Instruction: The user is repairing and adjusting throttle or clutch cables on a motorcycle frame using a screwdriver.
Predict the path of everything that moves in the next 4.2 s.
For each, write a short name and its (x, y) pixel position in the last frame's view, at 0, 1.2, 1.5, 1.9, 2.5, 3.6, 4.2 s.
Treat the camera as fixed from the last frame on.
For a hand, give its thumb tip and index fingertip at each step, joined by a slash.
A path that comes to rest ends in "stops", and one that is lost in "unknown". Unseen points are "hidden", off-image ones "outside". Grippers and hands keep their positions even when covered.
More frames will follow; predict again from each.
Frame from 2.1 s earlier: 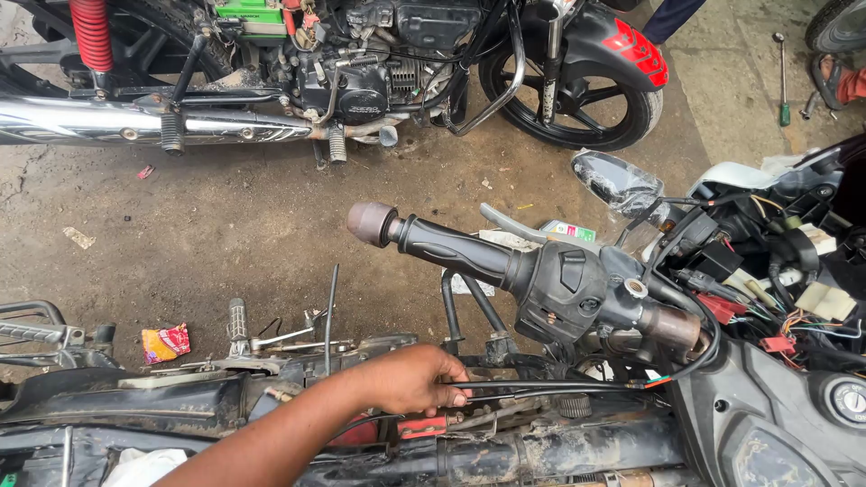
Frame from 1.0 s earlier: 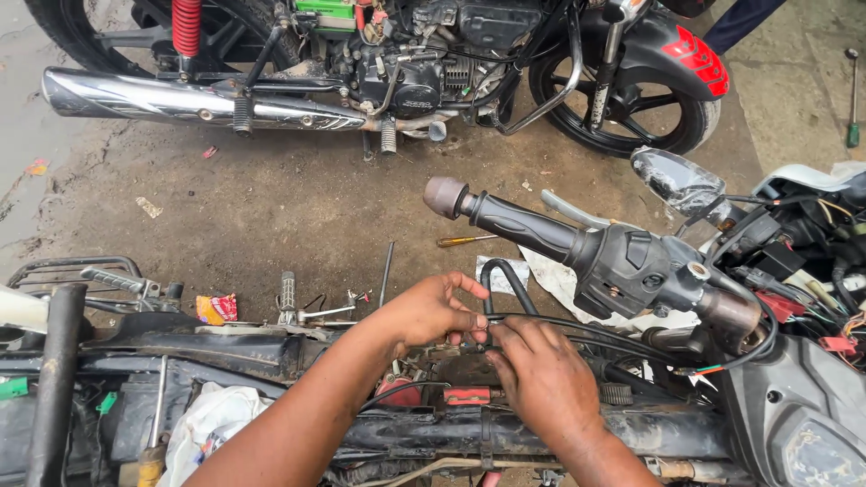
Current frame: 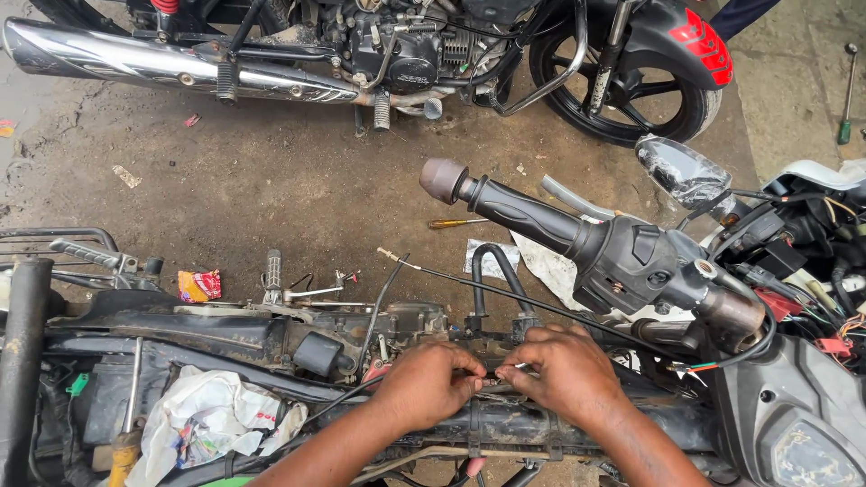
black control cable with silver ferrule: (521, 365) (611, 372) (511, 356) (503, 360) (510, 355) (598, 350) (597, 350)

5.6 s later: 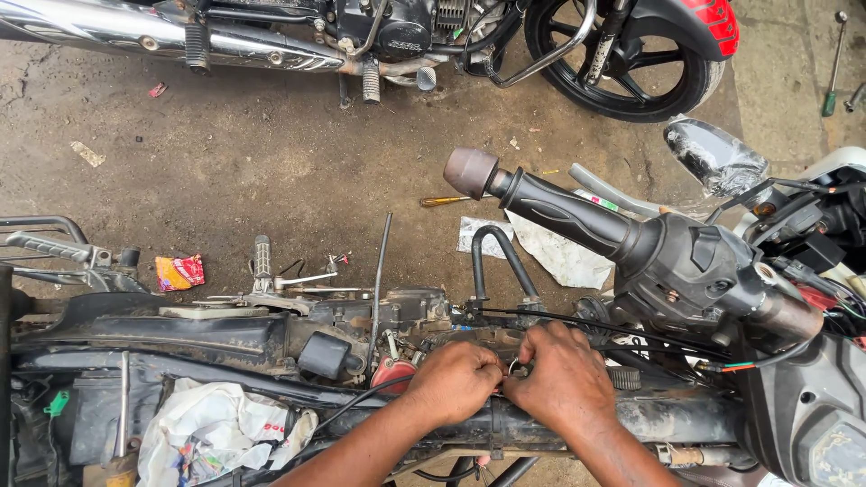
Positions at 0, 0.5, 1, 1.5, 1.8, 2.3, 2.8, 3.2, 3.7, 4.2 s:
black control cable with silver ferrule: (609, 341) (520, 357) (517, 357) (529, 351) (535, 354) (525, 348) (605, 332) (524, 347) (523, 369) (623, 347)
left hand: (493, 371)/(502, 377) (494, 364)/(494, 377) (496, 367)/(495, 377) (506, 377)/(500, 376) (510, 384)/(502, 380) (507, 385)/(499, 377) (511, 375)/(506, 378) (510, 376)/(506, 375) (511, 383)/(509, 380) (511, 383)/(505, 379)
right hand: (514, 388)/(529, 359) (506, 389)/(518, 379) (515, 386)/(525, 377) (511, 364)/(516, 358) (518, 368)/(523, 361) (514, 365)/(517, 353) (521, 359)/(512, 342) (526, 360)/(513, 327) (529, 374)/(536, 373) (529, 369)/(530, 362)

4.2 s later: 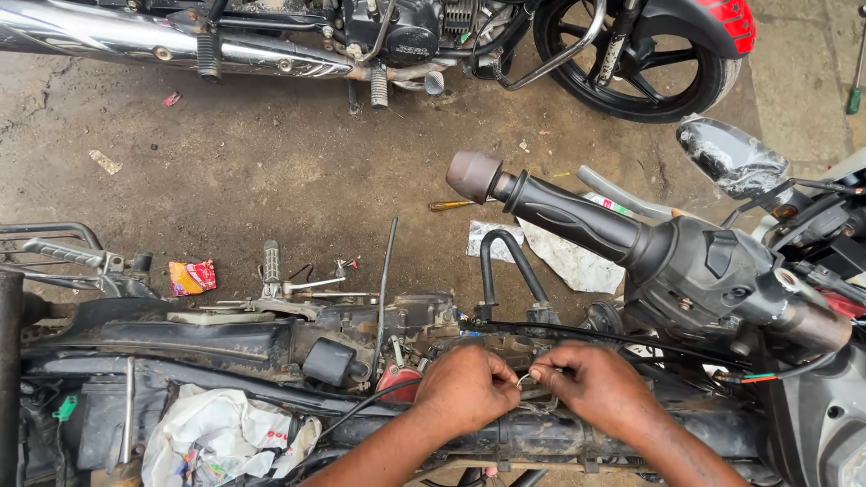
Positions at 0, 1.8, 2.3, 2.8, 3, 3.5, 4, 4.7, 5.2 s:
large yellow-handled screwdriver: (127, 444) (87, 457) (560, 461) (554, 465) (549, 459) (549, 467) (595, 474) (609, 448) (616, 434)
black control cable with silver ferrule: (633, 360) hidden (596, 357) (583, 355) (579, 356) (591, 359) (592, 356) (600, 355) (601, 355)
left hand: (515, 396)/(509, 392) (474, 409)/(476, 406) (510, 376)/(505, 377) (510, 371)/(505, 370) (509, 373)/(506, 371) (511, 374)/(509, 373) (517, 374)/(514, 375) (525, 379)/(515, 375) (527, 381)/(518, 377)
right hand: (535, 382)/(536, 374) (370, 396)/(387, 379) outside/(598, 447) outside/(584, 442) outside/(599, 463) outside/(590, 458) outside/(634, 470) outside/(628, 461) outside/(634, 444)

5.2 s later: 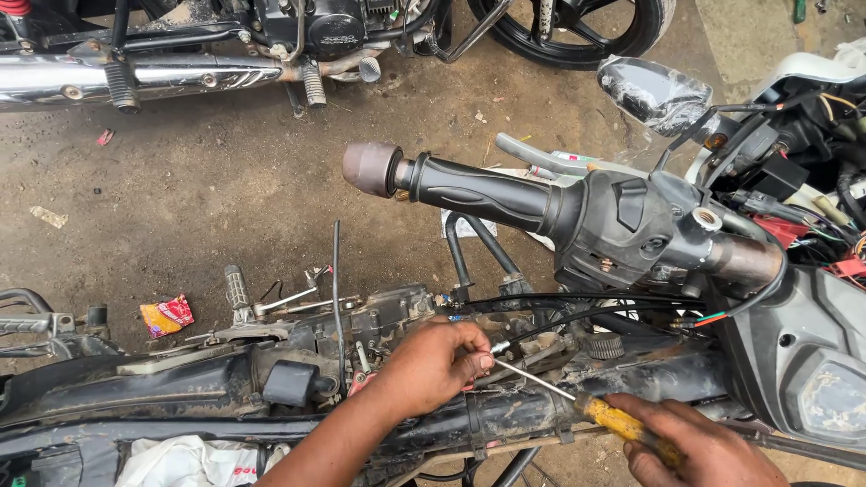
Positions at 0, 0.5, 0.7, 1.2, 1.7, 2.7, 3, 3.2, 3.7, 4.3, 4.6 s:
large yellow-handled screwdriver: (579, 402) (636, 424) (562, 371) (592, 392) (570, 423) (542, 425) (629, 384) (600, 354) (485, 335) (527, 320) (531, 331)
black control cable with silver ferrule: (562, 321) (562, 325) (561, 322) (565, 327) (570, 333) (567, 337) (561, 328) (558, 323) (602, 312) (516, 356) (520, 358)
left hand: (492, 361)/(484, 359) (481, 378)/(488, 364) (480, 375)/(490, 356) (486, 376)/(478, 372) (482, 367)/(484, 370) (484, 367)/(486, 369) (485, 356)/(493, 347) (475, 365)/(490, 336) (470, 375)/(474, 336) (494, 375)/(500, 360) (508, 368)/(516, 360)
right hand: (632, 458)/(616, 400) (677, 466)/(671, 431) (572, 414)/(576, 367) (600, 428)/(611, 386) (598, 472)/(582, 408) (574, 467)/(566, 421) (652, 439)/(654, 378) (611, 401)/(615, 339) (483, 365)/(496, 350) (522, 355)/(517, 350) (527, 361)/(528, 347)

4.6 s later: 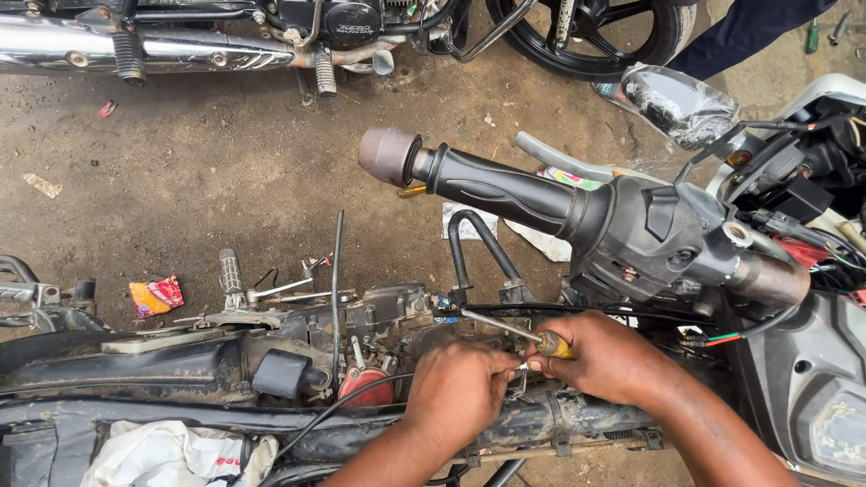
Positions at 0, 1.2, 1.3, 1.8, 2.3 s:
large yellow-handled screwdriver: (536, 338) (556, 368) (552, 365) (538, 371) (586, 382)
black control cable with silver ferrule: (524, 365) (542, 372) (539, 369) (531, 372) (561, 366)
left hand: (511, 375)/(519, 368) (514, 377)/(525, 371) (514, 379)/(530, 366) (508, 381)/(524, 364) (460, 375)/(465, 353)
right hand: (530, 369)/(532, 354) (584, 381)/(563, 357) (579, 377)/(565, 356) (576, 390)/(561, 363) (602, 385)/(584, 350)

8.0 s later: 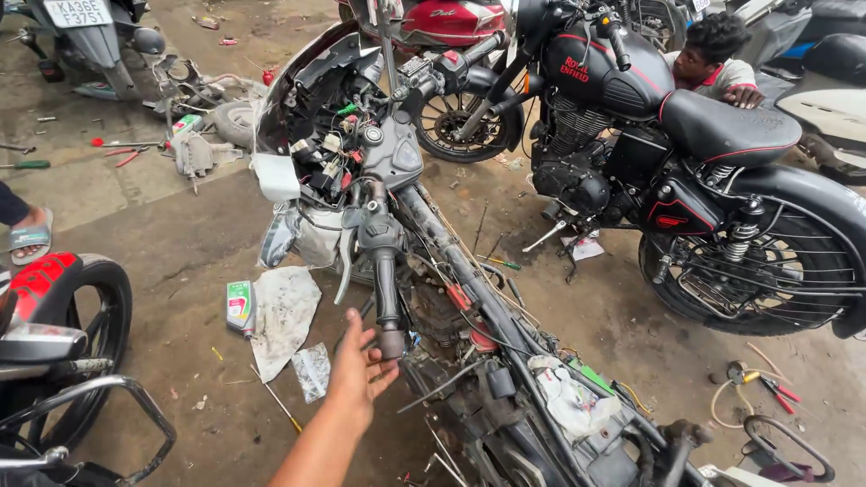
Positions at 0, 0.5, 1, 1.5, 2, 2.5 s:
large yellow-handled screwdriver: hidden hidden (504, 451) (442, 291) (445, 287) hidden
motorcycle handlebar assembly: (377, 216) (348, 193) (335, 120) stops
left hand: (339, 320)/(375, 334) (334, 277)/(334, 298) (244, 129)/(224, 122) (407, 296)/(409, 282) (428, 310)/(432, 289) (448, 313)/(446, 309)

